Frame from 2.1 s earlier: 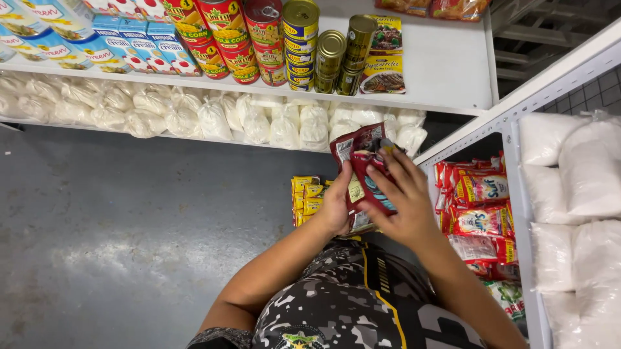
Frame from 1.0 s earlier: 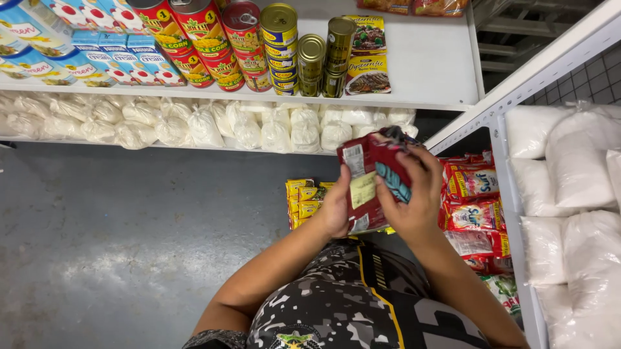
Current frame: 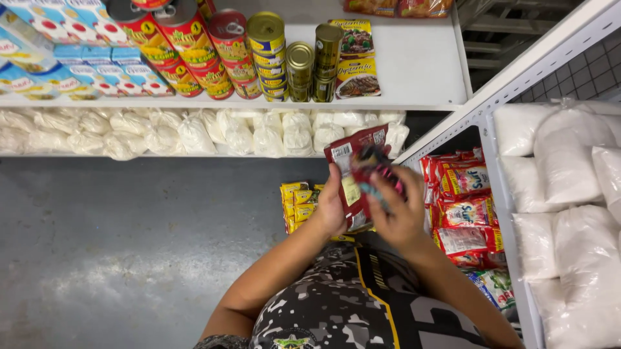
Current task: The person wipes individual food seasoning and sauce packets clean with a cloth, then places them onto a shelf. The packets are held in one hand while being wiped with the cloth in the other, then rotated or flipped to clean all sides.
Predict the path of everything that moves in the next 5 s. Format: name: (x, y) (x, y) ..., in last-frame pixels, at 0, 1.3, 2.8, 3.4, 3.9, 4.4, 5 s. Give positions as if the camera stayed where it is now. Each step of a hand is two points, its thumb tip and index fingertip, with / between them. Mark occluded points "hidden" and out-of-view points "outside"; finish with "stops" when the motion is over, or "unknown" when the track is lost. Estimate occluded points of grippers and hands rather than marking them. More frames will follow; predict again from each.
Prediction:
strip of maroon and yellow sauce packets: (357, 178) (355, 174) (356, 184) (361, 190) (361, 182) (362, 191) (375, 193)
dark red patterned cloth: (378, 176) (359, 186) (358, 179) (382, 174) (403, 164) (391, 170) (406, 167)
left hand: (327, 164)/(375, 160) (318, 154)/(365, 158) (319, 159)/(364, 161) (326, 161)/(373, 166) (324, 151)/(375, 155) (329, 162)/(367, 168) (345, 164)/(386, 173)
right hand: (369, 196)/(374, 178) (360, 211)/(351, 190) (353, 203)/(352, 178) (378, 202)/(373, 181) (391, 197)/(384, 171) (385, 194)/(382, 172) (390, 186)/(391, 162)

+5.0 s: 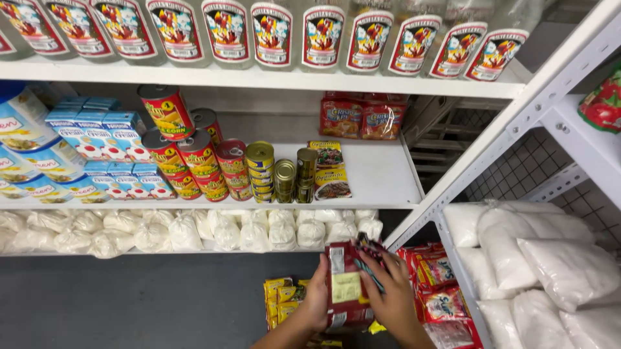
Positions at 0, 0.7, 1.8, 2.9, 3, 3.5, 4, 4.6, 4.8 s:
strip of maroon and yellow sauce packets: (349, 285) (334, 274) (330, 280) (348, 293) (343, 291) (343, 288) (342, 283) (332, 266) (328, 268)
dark red patterned cloth: (372, 260) (340, 281) (357, 275) (368, 258) (347, 271) (350, 268) (345, 279) (339, 287) (363, 281)
left hand: (321, 258)/(357, 265) (304, 256)/(339, 256) (298, 257)/(339, 255) (316, 267)/(354, 269) (315, 266)/(350, 269) (314, 266)/(349, 267) (312, 265)/(348, 267) (299, 253)/(344, 251) (293, 253)/(337, 244)
right hand: (361, 277)/(359, 256) (339, 303)/(334, 282) (353, 298)/(346, 278) (359, 281)/(355, 260) (348, 296)/(341, 275) (348, 294)/(341, 275) (346, 303)/(338, 285) (340, 312)/(332, 295) (355, 299)/(350, 282)

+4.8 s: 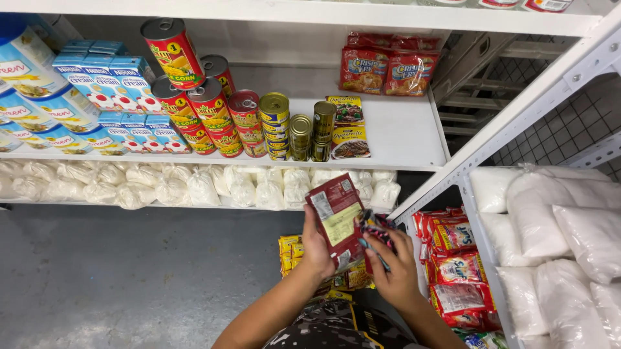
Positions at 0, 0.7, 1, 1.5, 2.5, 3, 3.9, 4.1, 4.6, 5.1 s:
strip of maroon and yellow sauce packets: (340, 222) (343, 196) (358, 203) (345, 215) (339, 215) (345, 217) (347, 216) (350, 218) (353, 224) (352, 224)
dark red patterned cloth: (376, 236) (357, 256) (407, 240) (392, 232) (378, 216) (362, 213) (379, 204) (353, 238) (355, 244) (362, 245)
left hand: (304, 207)/(350, 199) (295, 185)/(351, 168) (305, 181)/(367, 164) (292, 178)/(352, 168) (318, 202)/(352, 192) (321, 198)/(355, 197) (318, 197)/(359, 196) (314, 195)/(361, 202) (317, 204)/(368, 206) (307, 205)/(363, 205)
right hand: (366, 253)/(362, 236) (348, 270)/(359, 257) (393, 252)/(417, 218) (377, 238)/(394, 208) (363, 231)/(375, 199) (349, 234)/(358, 207) (375, 223)/(374, 196) (356, 257)/(347, 233) (359, 264)/(345, 238) (366, 265)/(349, 243)

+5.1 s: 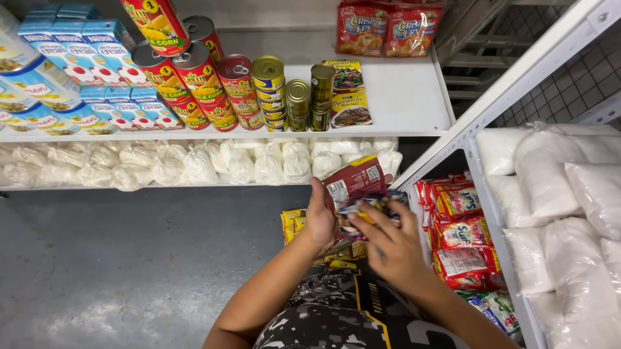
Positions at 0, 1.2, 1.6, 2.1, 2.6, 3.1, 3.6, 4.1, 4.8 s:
strip of maroon and yellow sauce packets: (357, 194) (355, 204) (352, 202) (355, 207) (354, 198) (350, 202) (362, 206) (357, 202) (354, 201)
dark red patterned cloth: (369, 215) (386, 185) (376, 199) (374, 197) (389, 189) (377, 191) (381, 194) (362, 200) (346, 226)
left hand: (310, 176)/(369, 174) (323, 182)/(365, 179) (318, 178)/(363, 175) (323, 184)/(375, 190) (316, 176)/(372, 176) (317, 184)/(365, 184) (331, 183)/(374, 184) (317, 188)/(361, 193) (307, 178)/(367, 175)
right hand: (373, 235)/(355, 213) (382, 209)/(373, 183) (372, 216)/(367, 196) (370, 216)/(367, 197) (385, 209)/(381, 190) (375, 212)/(371, 192) (379, 214)/(377, 193) (363, 218)/(358, 198) (344, 244)/(340, 221)

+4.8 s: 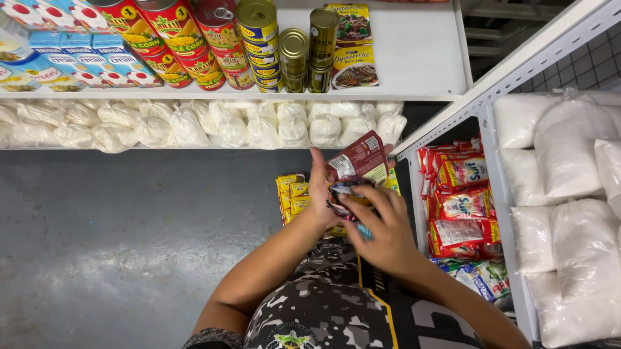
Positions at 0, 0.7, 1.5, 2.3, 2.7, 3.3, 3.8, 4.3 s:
strip of maroon and yellow sauce packets: (361, 171) (355, 179) (348, 165) (357, 159) (351, 173) (364, 183) (362, 186) (367, 187)
dark red patterned cloth: (351, 200) (381, 152) (379, 185) (401, 179) (396, 215) (412, 196) (426, 170) (367, 167)
left hand: (309, 145)/(377, 143) (314, 148)/(366, 147) (299, 137)/(366, 129) (302, 112)/(383, 108) (298, 107)/(379, 116) (318, 139)/(367, 157) (327, 150)/(380, 160) (339, 159)/(367, 161)
right hand: (347, 218)/(345, 194) (374, 170)/(374, 145) (374, 204)/(374, 186) (404, 168)/(404, 143) (389, 216)/(369, 187) (399, 187)/(382, 161) (423, 164)/(421, 153) (361, 184)/(366, 165)

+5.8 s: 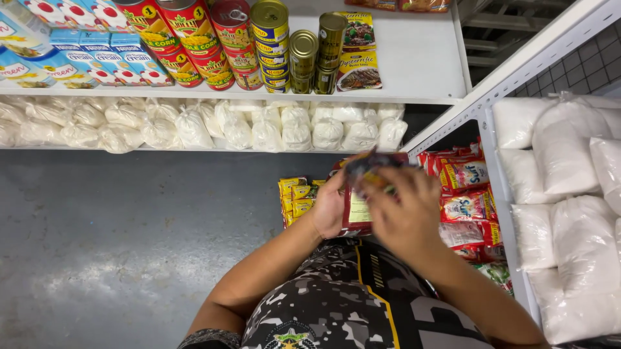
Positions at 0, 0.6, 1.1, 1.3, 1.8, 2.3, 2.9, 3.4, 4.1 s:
strip of maroon and yellow sauce packets: (367, 197) (374, 188) (365, 189) (361, 182) (365, 181) (362, 177) (354, 180) (355, 179) (347, 166)
dark red patterned cloth: (371, 174) (343, 185) (360, 181) (370, 196) (362, 198) (359, 209) (358, 215) (367, 207) (388, 179)
left hand: (342, 165)/(380, 174) (348, 171)/(382, 178) (335, 166)/(373, 177) (325, 155)/(378, 161) (326, 159)/(372, 170) (324, 148)/(383, 152) (312, 152)/(370, 153) (314, 152)/(373, 153) (301, 139)/(360, 121)
right hand: (379, 193)/(371, 176) (359, 205)/(345, 184) (369, 201)/(362, 179) (372, 223)/(359, 204) (362, 224)/(350, 204) (362, 233)/(349, 213) (361, 242)/(345, 226) (368, 232)/(353, 215) (381, 205)/(374, 186)

